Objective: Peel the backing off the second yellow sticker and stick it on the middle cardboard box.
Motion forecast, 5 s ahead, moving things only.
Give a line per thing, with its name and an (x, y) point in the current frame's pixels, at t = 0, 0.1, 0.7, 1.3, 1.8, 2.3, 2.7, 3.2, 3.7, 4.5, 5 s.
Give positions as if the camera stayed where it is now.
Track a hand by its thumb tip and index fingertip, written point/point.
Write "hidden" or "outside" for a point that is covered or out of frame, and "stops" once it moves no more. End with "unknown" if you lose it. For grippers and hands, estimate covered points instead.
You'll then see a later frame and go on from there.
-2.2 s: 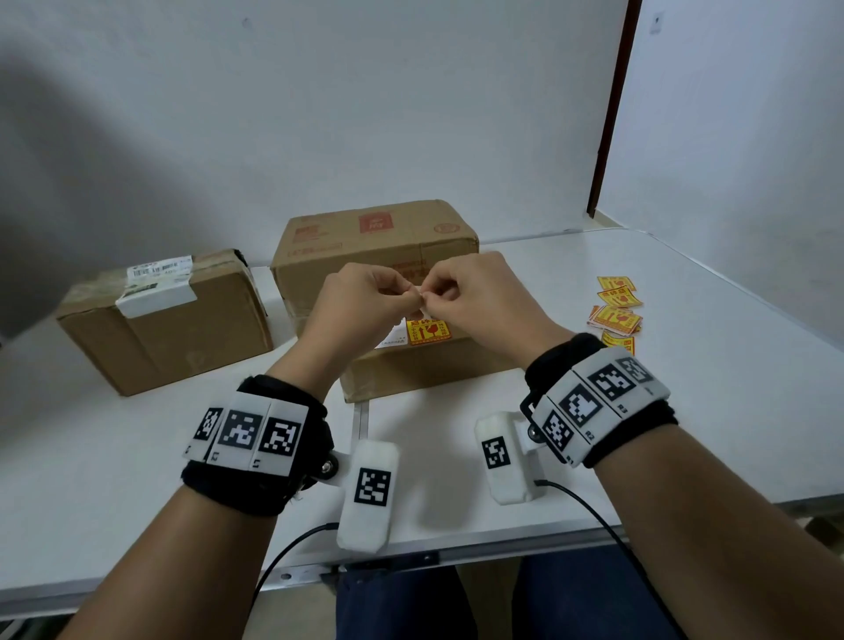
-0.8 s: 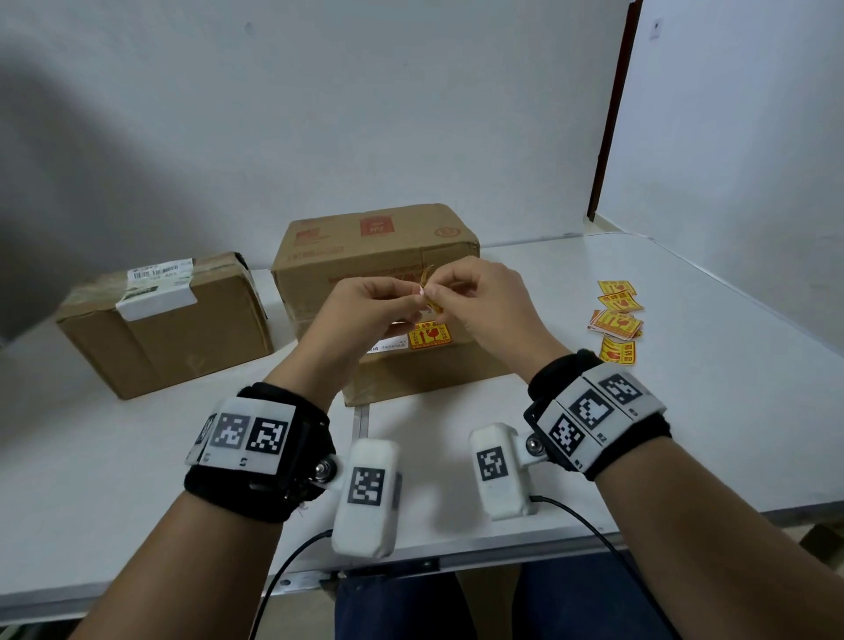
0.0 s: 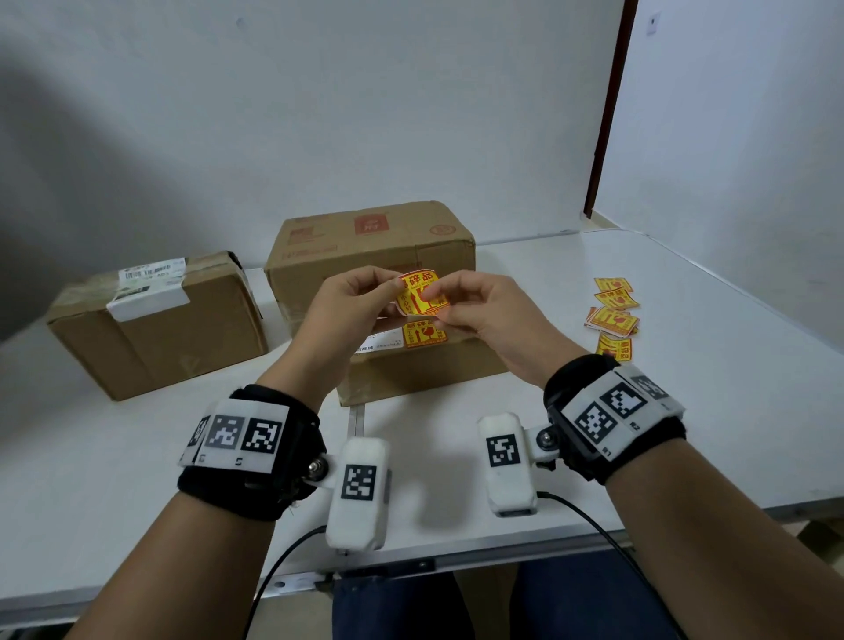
yellow and red fragile sticker: (421, 293) (420, 295) (435, 285) (437, 285) (431, 285) (427, 280) (425, 297) (425, 312) (427, 332) (436, 309) (424, 339)
left hand: (398, 280)/(411, 284) (404, 281)/(415, 280) (401, 280)/(409, 288) (415, 307)/(423, 313) (413, 305)/(422, 313) (413, 298)/(421, 315) (417, 289)/(427, 307) (424, 296)/(423, 307) (427, 314)/(424, 325) (429, 308)/(432, 317) (421, 331)/(425, 336)
right hand: (436, 315)/(424, 299) (436, 306)/(420, 298) (441, 302)/(423, 286) (444, 299)/(423, 278) (441, 297)/(416, 279) (420, 290)/(417, 289) (424, 292)/(423, 296) (432, 299)/(425, 311) (427, 317)/(429, 328) (428, 298)/(421, 316) (427, 320)/(427, 332)

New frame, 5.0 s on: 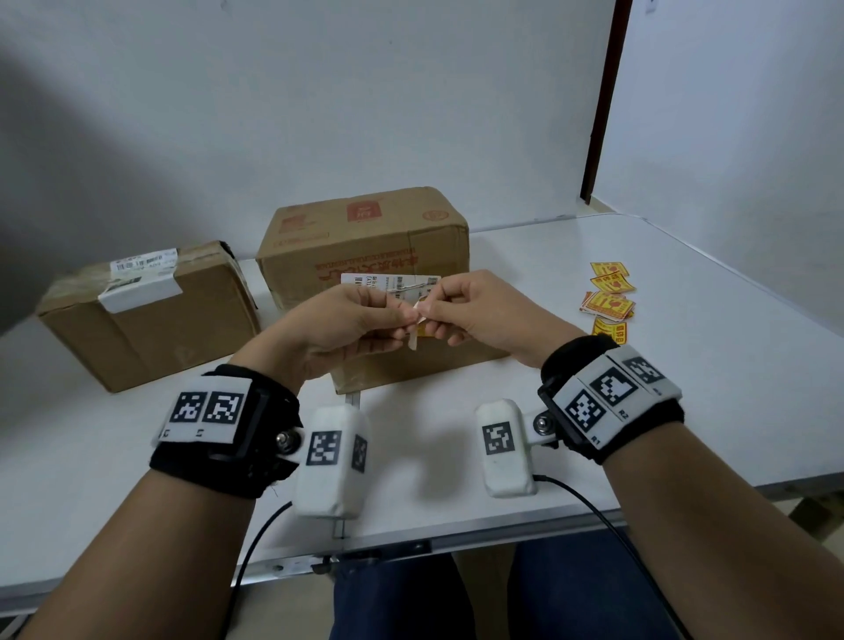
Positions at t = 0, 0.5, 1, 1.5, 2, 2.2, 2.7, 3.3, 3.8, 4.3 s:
yellow and red fragile sticker: (417, 325) (416, 321) (418, 309) (430, 314) (428, 295) (427, 288) (420, 277) (433, 267) (416, 245) (403, 248)
white sticker backing paper: hidden (403, 318) (408, 307) (423, 315) (415, 291) (408, 284) (378, 272) (275, 347) hidden hidden
left hand: (414, 317)/(418, 322) (389, 320)/(395, 324) (403, 294)/(403, 295) (423, 299)/(427, 306) (402, 289)/(408, 291) (393, 283)/(399, 284) (360, 274)/(363, 275) (253, 329)/(261, 314) (403, 233)/(416, 259) (390, 245)/(401, 256)
right hand: (419, 306)/(420, 318) (422, 314)/(423, 327) (423, 307)/(419, 317) (424, 286)/(427, 305) (432, 274)/(430, 296) (440, 270)/(435, 290) (440, 262)/(430, 279) (441, 240)/(438, 266) (411, 233)/(418, 247) (416, 235)/(397, 245)

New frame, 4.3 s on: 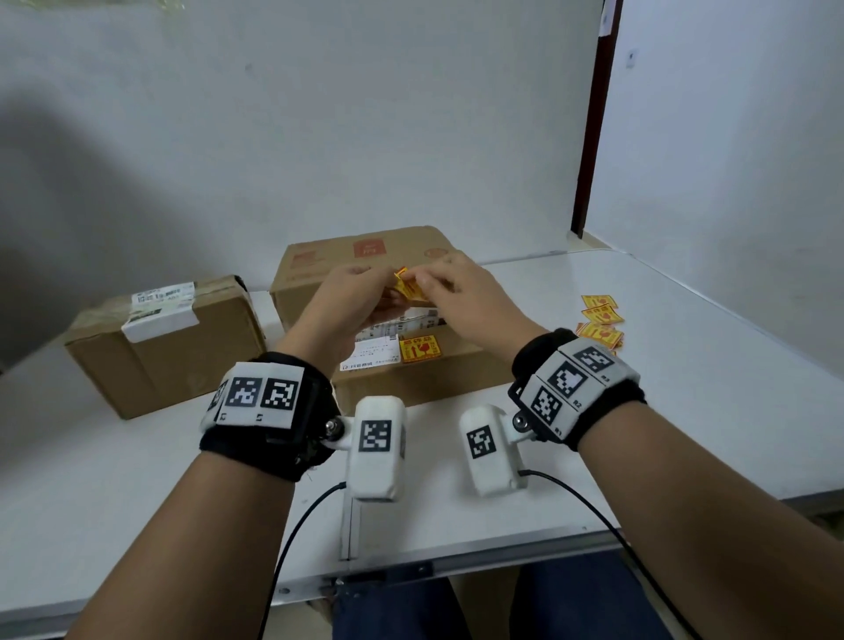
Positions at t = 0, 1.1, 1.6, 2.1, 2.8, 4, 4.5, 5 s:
yellow and red fragile sticker: (407, 284) (388, 235) (386, 253) (389, 258) stops
left hand: (396, 281)/(406, 291) (376, 237)/(380, 231) (382, 252)/(379, 245) (383, 255)/(381, 246) (382, 255)/(380, 246) (375, 262)/(408, 252) (372, 272)/(396, 252) (370, 276)/(384, 257)
right hand: (419, 273)/(402, 281) (399, 228)/(391, 222) (392, 250)/(386, 239) (395, 255)/(388, 244) (393, 255)/(388, 243) (399, 257)/(397, 256) (401, 258)/(393, 255) (401, 255)/(401, 253)

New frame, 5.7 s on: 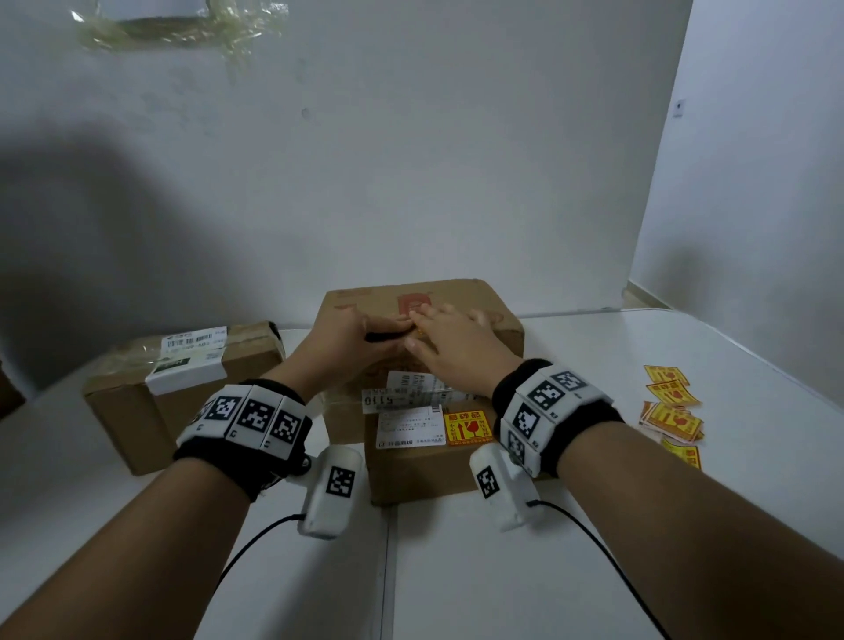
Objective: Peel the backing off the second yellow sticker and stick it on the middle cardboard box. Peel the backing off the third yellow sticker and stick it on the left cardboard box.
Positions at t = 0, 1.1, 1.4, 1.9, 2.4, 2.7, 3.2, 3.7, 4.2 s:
yellow and red fragile sticker: hidden (687, 456) (687, 456) (687, 456) (679, 460) (690, 462) (687, 482) (669, 431) (478, 383)
left hand: (410, 344)/(413, 318) (400, 346)/(421, 319) (400, 345)/(425, 324) (541, 332)/(561, 333) (615, 408)/(636, 416) (623, 410)/(637, 413) (672, 454)/(652, 436) (651, 421)/(644, 394) (446, 387)/(451, 379)
right hand: (408, 337)/(411, 311) (457, 346)/(436, 313) (455, 356)/(444, 304) (669, 351)/(633, 344) (676, 461)/(704, 437) (695, 461)/(696, 455) (691, 472)/(685, 453) (653, 419)/(653, 410) (493, 363)/(482, 358)

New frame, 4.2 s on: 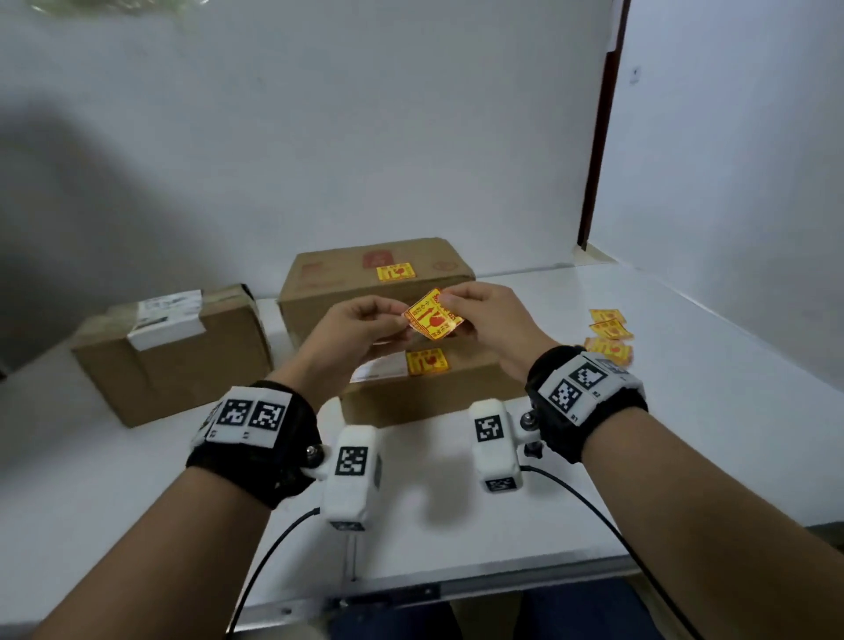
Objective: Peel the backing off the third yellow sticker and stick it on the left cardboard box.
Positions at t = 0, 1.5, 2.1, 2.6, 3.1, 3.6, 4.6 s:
yellow and red fragile sticker: (433, 315) (373, 322) (382, 322) (360, 334) (371, 350) (374, 355) (379, 363)
left hand: (406, 321)/(411, 316) (359, 343)/(372, 350) (363, 343)/(373, 345) (359, 341)/(368, 347) (360, 330)/(368, 340) (367, 336)/(371, 348) (372, 341)/(376, 353)
right hand: (446, 300)/(438, 298) (363, 308)/(365, 305) (377, 315)/(382, 288) (376, 327)/(360, 333) (368, 334)/(363, 331) (371, 336)/(368, 339) (365, 345)/(369, 345)

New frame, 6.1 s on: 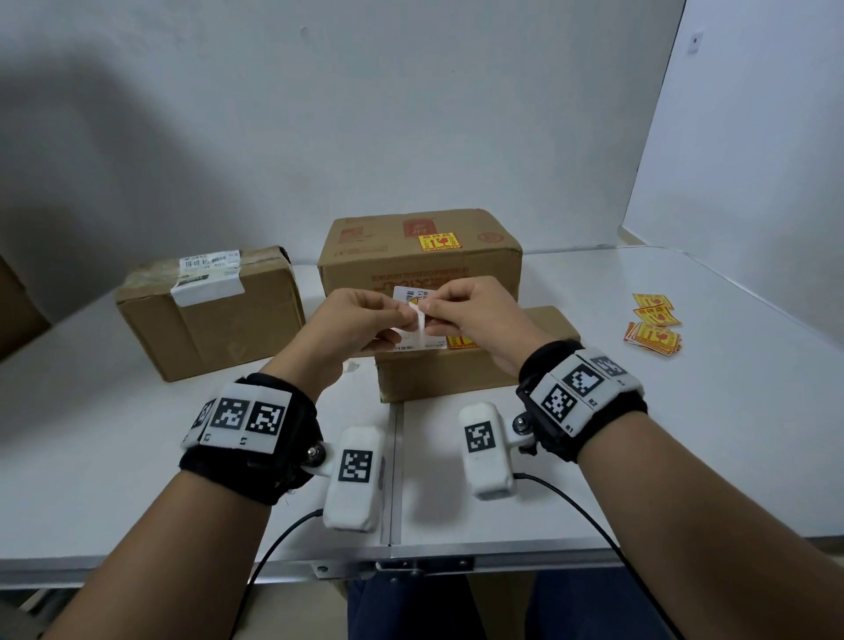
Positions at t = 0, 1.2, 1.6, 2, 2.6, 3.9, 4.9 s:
right hand: (421, 306)/(418, 311) (420, 300)/(419, 301) (418, 308)/(414, 307) (418, 306)/(414, 308) (422, 312)/(424, 320) (433, 304)/(428, 309) (436, 302)/(437, 308)

